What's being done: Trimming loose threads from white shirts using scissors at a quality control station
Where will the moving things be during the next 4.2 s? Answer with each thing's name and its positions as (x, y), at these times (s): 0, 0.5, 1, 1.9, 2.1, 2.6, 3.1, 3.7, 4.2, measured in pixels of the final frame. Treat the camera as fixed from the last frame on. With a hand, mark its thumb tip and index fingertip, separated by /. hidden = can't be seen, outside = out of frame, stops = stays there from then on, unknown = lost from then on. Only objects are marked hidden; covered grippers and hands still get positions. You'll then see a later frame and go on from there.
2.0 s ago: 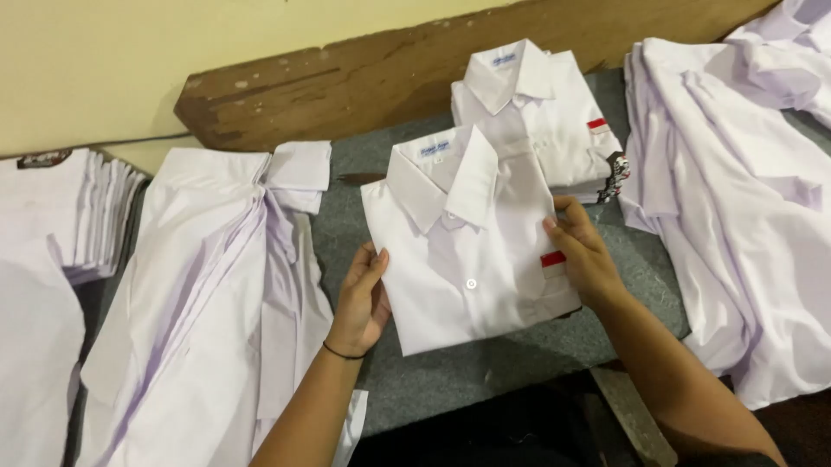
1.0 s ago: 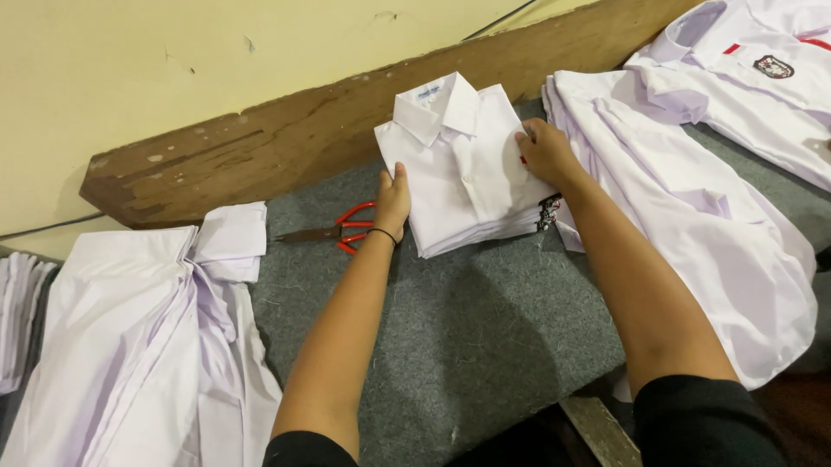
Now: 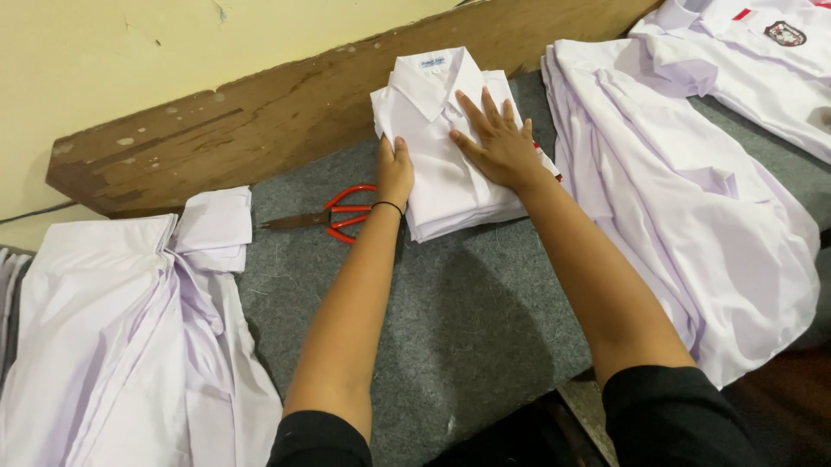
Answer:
unfolded white shirt: (136, 344) (136, 344) (136, 344) (136, 344) (136, 344) outside outside outside outside
left hand: (396, 139)/(395, 127) (395, 139)/(392, 128) (405, 176)/(382, 163) (274, 419)/(278, 385) (179, 356)/(177, 331) (88, 315)/(94, 313) (144, 430)/(161, 418) outside outside
right hand: (451, 132)/(457, 94) (430, 140)/(441, 98) (416, 159)/(422, 113) (309, 379)/(304, 362) (245, 354)/(241, 345) (171, 306)/(166, 303) (154, 301)/(169, 266) (285, 281)/(286, 249) (443, 296)/(436, 270)

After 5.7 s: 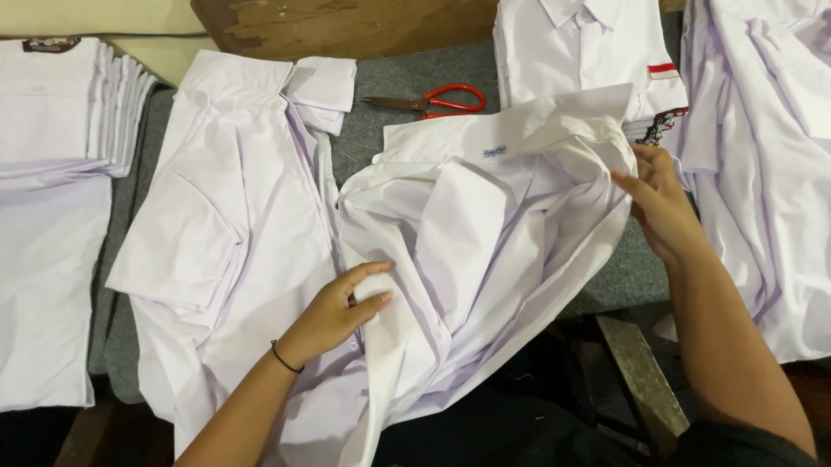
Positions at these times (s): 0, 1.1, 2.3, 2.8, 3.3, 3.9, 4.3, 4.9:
unfolded white shirt: (461, 266) (431, 301) (407, 269) (392, 290) (428, 304) (445, 315) (470, 350) (432, 309)
left hand: (387, 294)/(392, 265) (380, 230)/(380, 172) (241, 61)/(248, 93) (174, 190)/(195, 201) (258, 301)/(278, 314) (308, 311)/(321, 291) (332, 418)/(313, 439) (267, 259)/(261, 272)
right hand: (617, 170)/(628, 150) (581, 176)/(544, 160) (604, 196)/(617, 211) (665, 209)/(650, 213) (712, 163)/(710, 165) (674, 256)/(668, 247) (719, 237)/(712, 232) (653, 193)/(654, 190)

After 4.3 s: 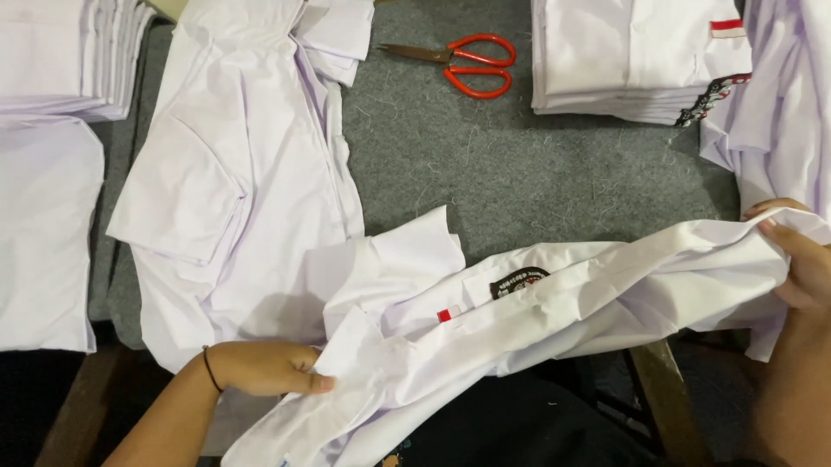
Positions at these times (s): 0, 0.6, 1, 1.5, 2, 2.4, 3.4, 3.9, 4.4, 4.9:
unfolded white shirt: (480, 324) (444, 280) (449, 270) (457, 270) (458, 272) (455, 262) (426, 222) (424, 219) (419, 213) (418, 213)
left hand: (334, 383)/(315, 401) (272, 216)/(265, 228) (337, 212)/(329, 169) (425, 287)/(432, 230) (396, 174)/(399, 158) (389, 196)/(400, 163) (385, 158)/(395, 149) (388, 170)/(394, 142) (385, 165)/(391, 141) (384, 158)/(386, 145)
right hand: (761, 224)/(755, 218) (695, 171)/(696, 167) (613, 188)/(624, 145) (491, 243)/(480, 207) (478, 232)/(481, 222) (435, 177)/(434, 171) (404, 165)/(396, 155) (401, 165)/(394, 129) (398, 164)/(399, 103) (399, 161)/(394, 142)

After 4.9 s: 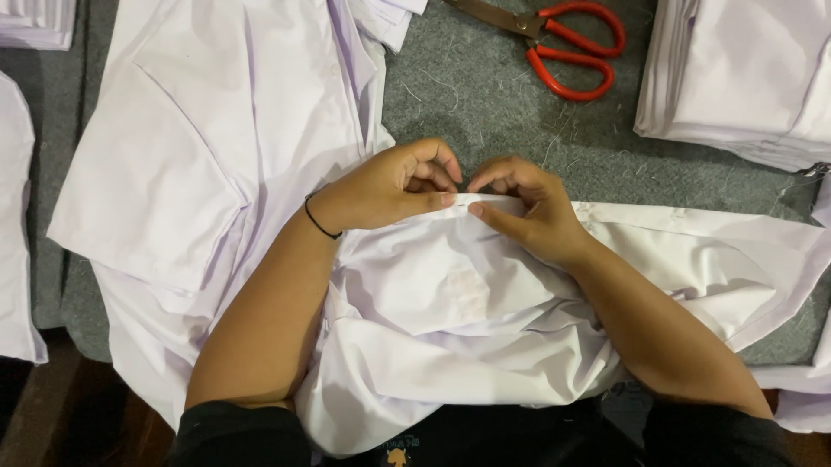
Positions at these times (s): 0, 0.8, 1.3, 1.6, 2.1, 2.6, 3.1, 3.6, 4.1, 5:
unfolded white shirt: (506, 311) (503, 307) (502, 309) (502, 310) (501, 308) (501, 309) (500, 308) (509, 310) (519, 328) (502, 344)
red-handled scissors: (534, 30) (534, 30) (534, 30) (534, 30) (534, 30) (534, 30) (534, 30) (534, 30) (535, 31) (551, 196)
left hand: (454, 203)/(456, 179) (451, 197)/(454, 162) (456, 225)/(463, 181) (452, 219)/(460, 182) (448, 215)/(459, 184) (448, 218)/(459, 182) (450, 214)/(457, 185) (452, 197)/(449, 200) (449, 181)/(442, 187) (444, 213)/(437, 166)
right hand: (472, 206)/(471, 181) (467, 197)/(464, 201) (460, 205)/(463, 200) (461, 212)/(463, 205) (463, 213)/(463, 205) (460, 211)/(462, 204) (463, 209)/(467, 203) (541, 120)/(540, 112) (579, 79)/(587, 51) (546, 242)/(565, 188)

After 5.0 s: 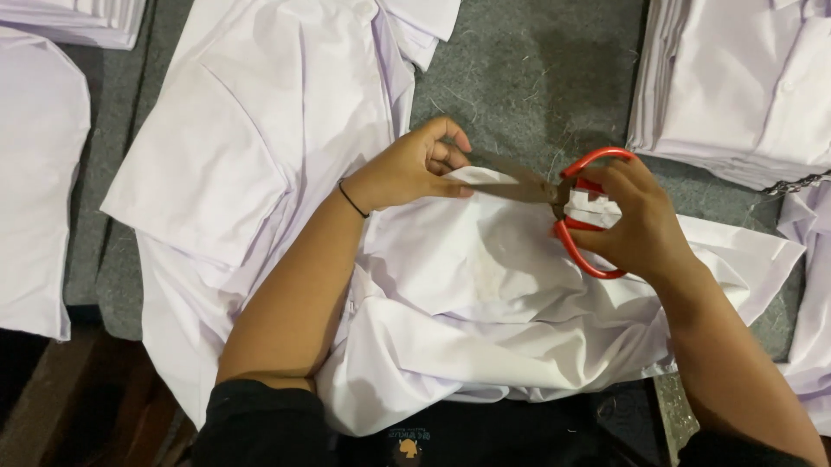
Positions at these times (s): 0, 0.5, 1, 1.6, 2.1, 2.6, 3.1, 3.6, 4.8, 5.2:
unfolded white shirt: (526, 298) (525, 301) (519, 295) (515, 294) (514, 295) (514, 296) (536, 300) (555, 305) (567, 286) (563, 284)
red-handled scissors: (556, 195) (554, 185) (546, 183) (545, 183) (559, 174) (585, 156) (574, 166) (614, 161) (727, 184) (663, 252)
left hand: (472, 193)/(465, 155) (468, 204)/(465, 152) (461, 205)/(463, 156) (458, 204)/(463, 157) (460, 203)/(462, 160) (468, 195)/(481, 173) (484, 198)/(513, 176) (574, 197)/(566, 187) (560, 180)/(560, 182) (564, 182)/(562, 188)
right hand: (556, 226)/(574, 177) (559, 211)/(572, 167) (559, 196)/(573, 164) (558, 197)/(566, 164) (563, 195)/(583, 154) (585, 196)/(616, 173) (558, 215)/(574, 180) (582, 210)/(605, 173) (761, 252)/(660, 199) (699, 269)/(655, 323)

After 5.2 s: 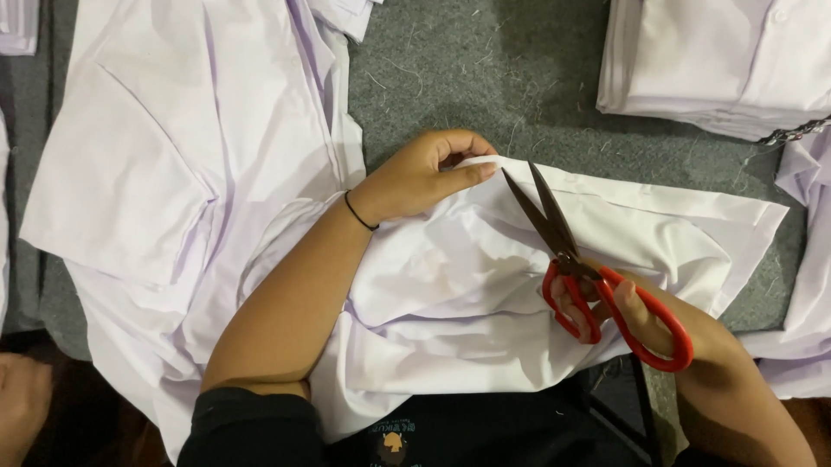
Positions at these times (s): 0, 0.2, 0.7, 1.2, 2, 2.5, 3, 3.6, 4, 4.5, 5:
unfolded white shirt: (500, 283) (501, 286) (501, 284) (499, 285) (498, 288) (494, 288) (492, 289) (487, 289) (481, 289) (476, 290) (474, 291)
red-handled scissors: (571, 263) (572, 266) (568, 265) (568, 267) (569, 267) (562, 264) (556, 264) (548, 261) (553, 257) (551, 253) (558, 255)
left hand: (494, 169)/(497, 173) (496, 167)/(494, 177) (496, 166)/(495, 175) (495, 164)/(493, 176) (496, 169)/(490, 178) (491, 167)/(484, 178) (488, 164)/(478, 176) (485, 162)/(482, 173) (484, 160)/(477, 172) (484, 164)/(473, 178) (487, 170)/(483, 171)
right hand: (623, 276)/(591, 328) (625, 281)/(588, 326) (618, 276)/(578, 328) (620, 281)/(584, 330) (615, 274)/(586, 330) (611, 272)/(579, 326) (599, 277)/(570, 324) (580, 292)/(565, 311) (576, 296)/(573, 300) (586, 299)/(554, 287) (644, 275)/(546, 297)

